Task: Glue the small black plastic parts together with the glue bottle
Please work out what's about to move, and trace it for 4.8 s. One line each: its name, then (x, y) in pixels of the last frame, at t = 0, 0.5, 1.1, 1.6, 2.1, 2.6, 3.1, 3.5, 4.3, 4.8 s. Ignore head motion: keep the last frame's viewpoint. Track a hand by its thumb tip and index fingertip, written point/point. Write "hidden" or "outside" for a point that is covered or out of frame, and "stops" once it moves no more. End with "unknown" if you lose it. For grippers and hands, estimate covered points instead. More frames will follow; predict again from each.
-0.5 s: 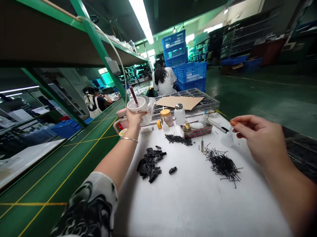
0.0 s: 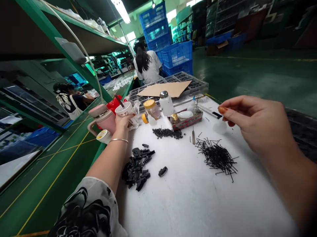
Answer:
small black plastic body part: (162, 172) (162, 172) (162, 170) (143, 160) (143, 160) (149, 161) (150, 163) (151, 164) (153, 167) (149, 157)
thin black pin: hidden hidden hidden hidden hidden (151, 159) (149, 164) (149, 168) hidden hidden
right hand: (220, 110)/(220, 108) (234, 109)/(233, 108) (230, 144)/(229, 143) (199, 136)/(198, 138) (187, 135)/(182, 138) (155, 157)/(153, 155) (152, 163)/(152, 168) (153, 165)/(151, 169) (157, 169)/(160, 173) (217, 106)/(227, 91)

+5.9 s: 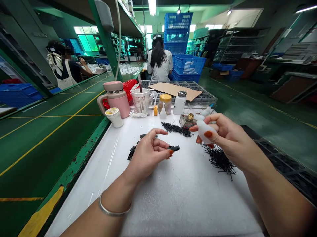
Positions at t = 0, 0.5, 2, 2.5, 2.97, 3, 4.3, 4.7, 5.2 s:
white glue bottle with long nozzle: (206, 131) (209, 130) (205, 132) (207, 131) (201, 137) (197, 138) (191, 144) (223, 127) (212, 131)
small black plastic body part: (174, 149) (176, 153) (177, 154) (177, 154) (176, 149) (176, 150) (176, 148) (201, 130) (194, 135)
left hand: (176, 151)/(168, 135) (175, 155)/(172, 137) (174, 158)/(174, 141) (174, 157)/(174, 140) (174, 150)/(168, 128) (175, 151)/(169, 127) (180, 154)/(176, 150) (155, 128)/(149, 124) (164, 129)/(168, 130)
right hand: (205, 131)/(202, 122) (205, 130)/(202, 128) (202, 131)/(201, 132) (205, 129)/(202, 131) (189, 138)/(189, 133) (187, 138)/(186, 136) (175, 149)/(179, 152) (202, 126)/(204, 134) (196, 130)/(201, 142)

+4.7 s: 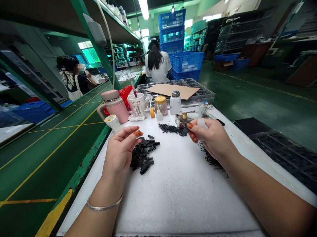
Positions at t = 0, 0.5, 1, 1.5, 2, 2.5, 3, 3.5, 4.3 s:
white glue bottle with long nozzle: (202, 125) (194, 130) (194, 129) (192, 139) (187, 146) (186, 148) (185, 148) (182, 151) (182, 149)
small black plastic body part: (186, 130) (182, 134) (182, 134) (177, 143) (173, 148) (172, 150) (171, 150) (172, 149) (171, 151)
tiny black plastic piece: hidden hidden hidden (165, 137) (165, 141) (166, 143) (167, 144) hidden hidden
left hand: (141, 132)/(138, 128) (159, 130)/(163, 131) unknown
right hand: (186, 125)/(190, 132) (183, 129)/(189, 140) (182, 130)/(189, 140) (176, 140)/(184, 150) (173, 147)/(179, 154) (173, 148)/(175, 155) (174, 149)/(175, 154) stops

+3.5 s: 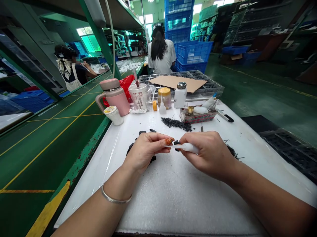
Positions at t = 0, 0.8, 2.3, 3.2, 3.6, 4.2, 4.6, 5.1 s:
white glue bottle with long nozzle: (189, 147) (189, 146) (188, 144) (190, 147) (187, 136) (212, 128) (209, 130) (206, 130)
small black plastic body part: (177, 145) (176, 147) (179, 148) (186, 163) stops
small black plastic body part: hidden hidden hidden hidden hidden (156, 139) (160, 134) (159, 133)
left hand: (173, 140)/(172, 140) (173, 141)/(173, 141) (177, 147)/(174, 149) (154, 132)/(155, 133) (155, 146)/(154, 143) (157, 141)/(156, 140) (163, 138)/(161, 130) (163, 139)/(159, 133)
right hand: (184, 147)/(182, 150) (181, 147)/(181, 150) (174, 154)/(179, 154) (183, 157)/(190, 157) (177, 142)/(175, 140) (205, 139)/(202, 139) (205, 138)/(204, 137) (203, 136)/(206, 136)

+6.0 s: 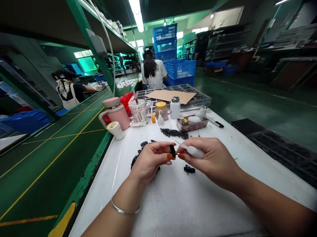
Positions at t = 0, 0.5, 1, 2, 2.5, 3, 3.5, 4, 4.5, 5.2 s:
white glue bottle with long nozzle: (194, 151) (190, 155) (190, 148) (197, 134) (200, 133) (198, 134) (199, 134) (196, 131) (185, 144) (230, 114)
small black plastic body part: (172, 151) (175, 152) (174, 151) (174, 149) (176, 153) (177, 154) (177, 153) (174, 149) (173, 146) (214, 111)
left hand: (176, 156)/(175, 145) (177, 157)/(174, 150) (176, 156)/(174, 151) (175, 153)/(173, 151) (177, 156)/(176, 155) (177, 157)/(177, 156) (177, 158)/(176, 156) (176, 154)/(174, 152) (177, 153)/(172, 151) (193, 136)/(193, 137)
right hand: (181, 154)/(178, 154) (185, 156)/(183, 155) (180, 153)/(183, 154) (193, 134)/(192, 131) (196, 133)/(196, 132) (194, 134)/(194, 135) (194, 134)/(195, 134) (189, 140)/(190, 128) (173, 150)/(176, 149) (215, 114)/(216, 112)

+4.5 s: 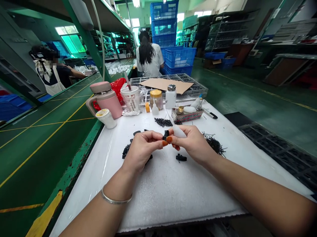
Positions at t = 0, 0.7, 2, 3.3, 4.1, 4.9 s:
white glue bottle with long nozzle: (179, 133) (227, 102) (188, 131) (187, 137) (186, 141) (185, 142)
small black plastic body part: (166, 135) (211, 99) (172, 137) (169, 142) (168, 143) (167, 144)
tiny black plastic piece: hidden hidden (157, 137) (163, 146) (162, 145) hidden
left hand: (170, 142)/(165, 140) (187, 126)/(187, 127) (160, 137)/(156, 137) (165, 144)/(161, 144) (164, 141)/(164, 147) (165, 141)/(164, 151)
right hand: (166, 138)/(169, 138) (212, 102)/(213, 100) (174, 138)/(176, 138) (171, 142)/(173, 146) (174, 144)/(172, 147) (173, 145)/(170, 147)

